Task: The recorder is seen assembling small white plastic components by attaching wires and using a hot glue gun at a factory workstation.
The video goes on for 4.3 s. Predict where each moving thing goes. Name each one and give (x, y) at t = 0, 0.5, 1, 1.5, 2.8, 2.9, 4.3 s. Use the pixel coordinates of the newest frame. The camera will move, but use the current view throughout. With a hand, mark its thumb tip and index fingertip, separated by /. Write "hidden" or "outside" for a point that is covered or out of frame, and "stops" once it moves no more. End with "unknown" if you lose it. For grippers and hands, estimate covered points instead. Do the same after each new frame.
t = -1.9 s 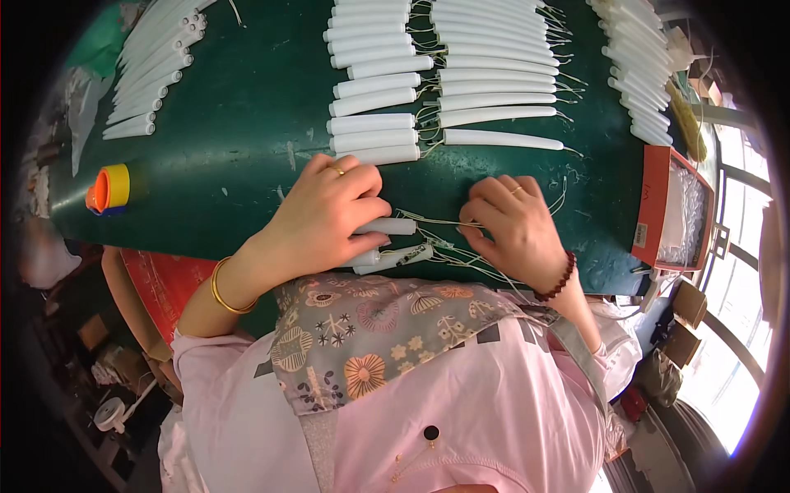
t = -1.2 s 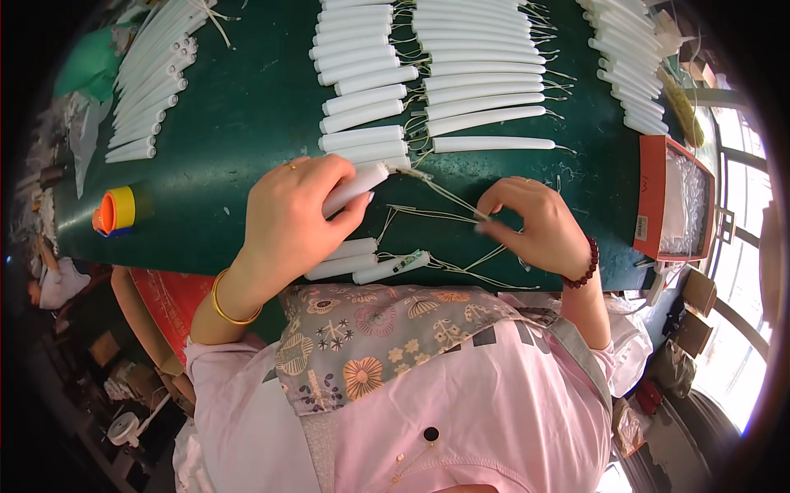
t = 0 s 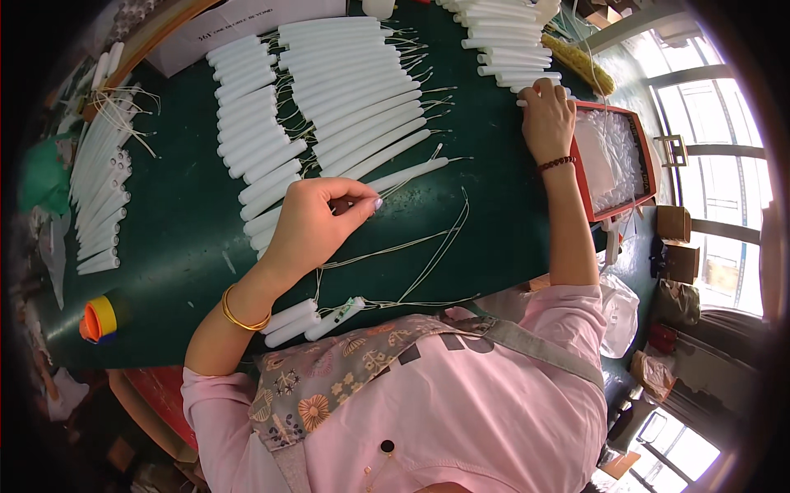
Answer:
short white tube with wires: (265, 239) (265, 239) hidden hidden (272, 277) (272, 277) (295, 264)
short white tube with wires: (289, 316) (289, 316) (289, 316) (289, 316) hidden hidden (289, 296)
long white tapered tube: (543, 99) (524, 140) (427, 189) (402, 201) (426, 227) (427, 228) (400, 199)
left hand: (373, 202)/(374, 199) (380, 213)/(379, 210) (320, 260)/(304, 260) (313, 268)/(312, 265) (334, 264)/(337, 255) (334, 263)/(337, 255) (287, 303)/(280, 297)
right hand: (528, 102)/(525, 90) (579, 116)/(571, 92) (465, 178)/(458, 160) (441, 191)/(431, 176) (459, 229)/(454, 214) (459, 229)/(454, 214) (387, 281)/(378, 272)

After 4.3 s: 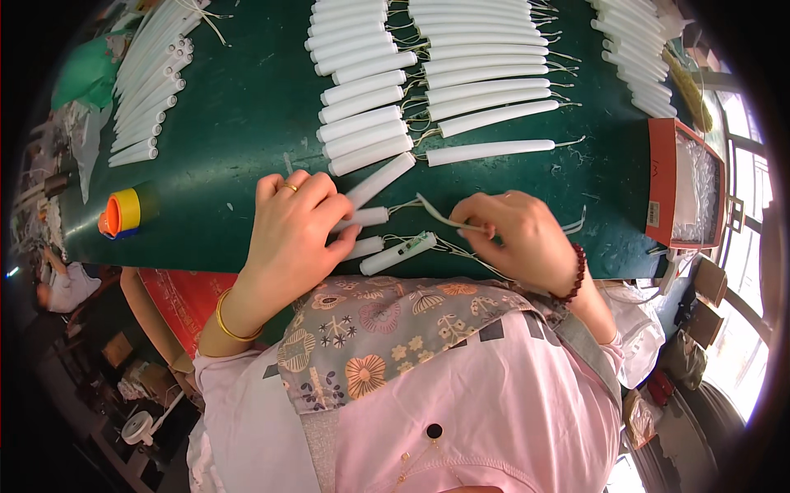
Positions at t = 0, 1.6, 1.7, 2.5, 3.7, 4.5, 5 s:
short white tube with wires: (358, 218) hidden hidden (347, 209) (381, 204) (389, 195) (389, 195)
short white tube with wires: (359, 248) (359, 248) (359, 248) (359, 248) (359, 248) (357, 237) (370, 232)
short white tube with wires: (397, 253) (397, 253) (397, 253) (397, 253) (397, 253) (397, 253) (435, 245)
long white tapered tube: hidden (651, 168) (650, 170) (491, 183) (491, 172) (496, 146) (496, 146)
left hand: (347, 227)/(342, 218) (462, 157)/(468, 149) (463, 158)/(468, 149) (461, 257)/(458, 239) (371, 219)/(365, 201) (352, 251)/(342, 234) (420, 272)/(406, 247)
right hand: (469, 233)/(463, 219) (625, 156)/(629, 144) (623, 160)/(626, 148) (500, 198)/(472, 174) (513, 176)/(514, 162) (488, 248)/(483, 230) (501, 216)/(506, 202)

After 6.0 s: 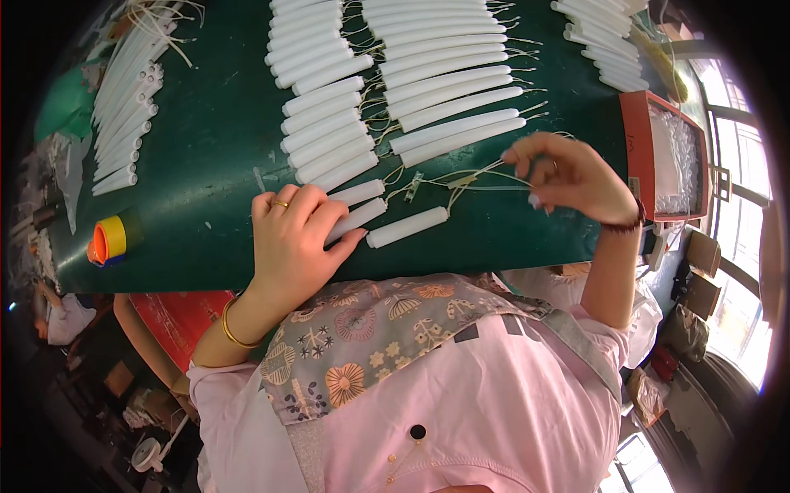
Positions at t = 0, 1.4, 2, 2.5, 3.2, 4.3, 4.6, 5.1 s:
short white tube with wires: (407, 227) (427, 212) (355, 272) (160, 231) stops
long white tapered tube: hidden hidden hidden hidden hidden (596, 159) (597, 154) (561, 157)
left hand: (356, 233)/(343, 218) (430, 227)/(414, 214) (341, 288)/(350, 254) (157, 221)/(154, 205) (468, 161)/(460, 167) (479, 155)/(475, 156) (478, 154)/(473, 156) (470, 165)/(457, 163)
right hand: (532, 194)/(509, 162) (461, 232)/(488, 228) (506, 171)/(499, 150) (542, 171)/(525, 147) (568, 111)/(564, 91) (654, 165)/(653, 151) (653, 162)/(654, 147) (625, 153)/(621, 136)

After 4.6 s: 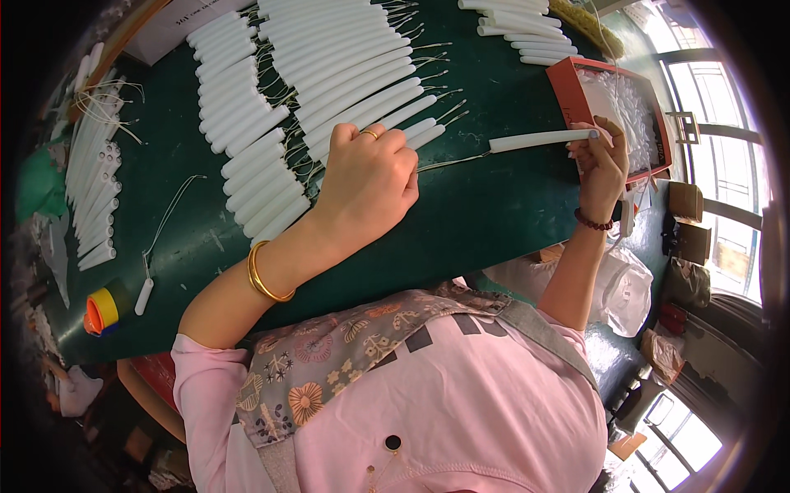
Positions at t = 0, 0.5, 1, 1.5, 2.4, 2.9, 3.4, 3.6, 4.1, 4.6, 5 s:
short white tube with wires: hidden hidden hidden (267, 281) (286, 261) (282, 269) stops
short white tube with wires: (143, 296) (143, 296) (143, 296) (143, 296) (143, 296) (146, 297) (148, 298) (150, 322) (299, 288) hidden hidden
long white tapered tube: (543, 138) (507, 150) (441, 171) (449, 184) (411, 183) (419, 173) (406, 169) stops
long white tapered tube: hidden hidden hidden hidden hidden hidden hidden hidden hidden (519, 32) (538, 102)
left hand: (406, 174)/(401, 178) (398, 187)/(386, 188) (356, 236)/(335, 229) (351, 230)/(345, 233) (298, 273)/(276, 254) (152, 253)/(128, 247) (155, 300)/(144, 290) (162, 326)/(149, 317) (301, 303)/(285, 287) (417, 230)/(409, 219) (417, 199)/(412, 203)
right hand: (596, 130)/(594, 115) (562, 131)/(555, 114) (476, 166)/(465, 155) (480, 179)/(475, 161) (399, 196)/(391, 184) (400, 168)/(392, 161) (204, 166)/(202, 162) (217, 191)/(212, 190) (493, 173)/(487, 167) (493, 30)/(486, 20) (518, 120)/(519, 89)

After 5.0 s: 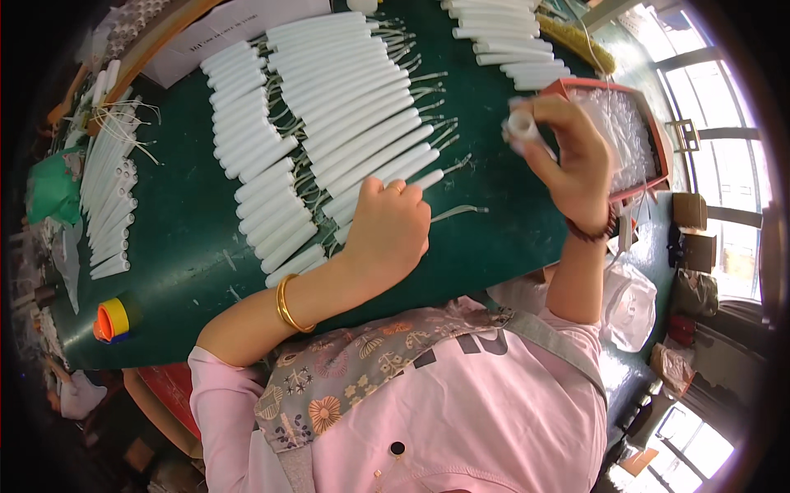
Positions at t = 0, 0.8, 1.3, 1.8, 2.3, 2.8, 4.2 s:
long white tapered tube: (523, 126) (478, 218) (450, 215) (462, 207) (469, 219) (470, 221) (467, 211)
left hand: (417, 223)/(412, 227) (411, 239)/(399, 234) (358, 272)/(343, 273) (361, 264)/(353, 273) (363, 257)/(358, 267) (373, 249)/(366, 261) (364, 256)/(361, 266)
right hand: (506, 144)/(505, 115) (459, 245)/(446, 222) (495, 210)/(484, 194) (496, 207)/(492, 189) (491, 214)/(486, 196) (497, 229)/(494, 208) (509, 222)/(509, 201)

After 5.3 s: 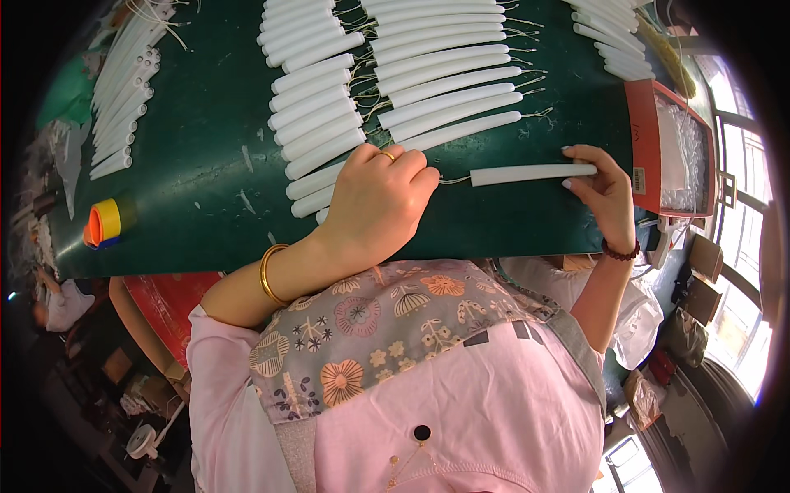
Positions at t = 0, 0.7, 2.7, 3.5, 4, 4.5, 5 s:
short white tube with wires: (323, 216) hidden (362, 210) (362, 210) (362, 210) (362, 210) hidden
long white tapered tube: (533, 173) (517, 167) (491, 163) (491, 163) (491, 163) (491, 163) (524, 153)
left hand: (421, 187)/(425, 183) (429, 183)/(434, 181) (312, 277)/(298, 272) (254, 208)/(248, 161) (243, 145)/(243, 98) (235, 135)/(237, 97) (514, 185)/(543, 162)
right hand: (564, 181)/(563, 160) (560, 178)/(559, 158) (522, 258)/(500, 241) (494, 265)/(486, 250) (503, 254)/(491, 241) (497, 253)/(491, 247) (666, 194)/(678, 189)

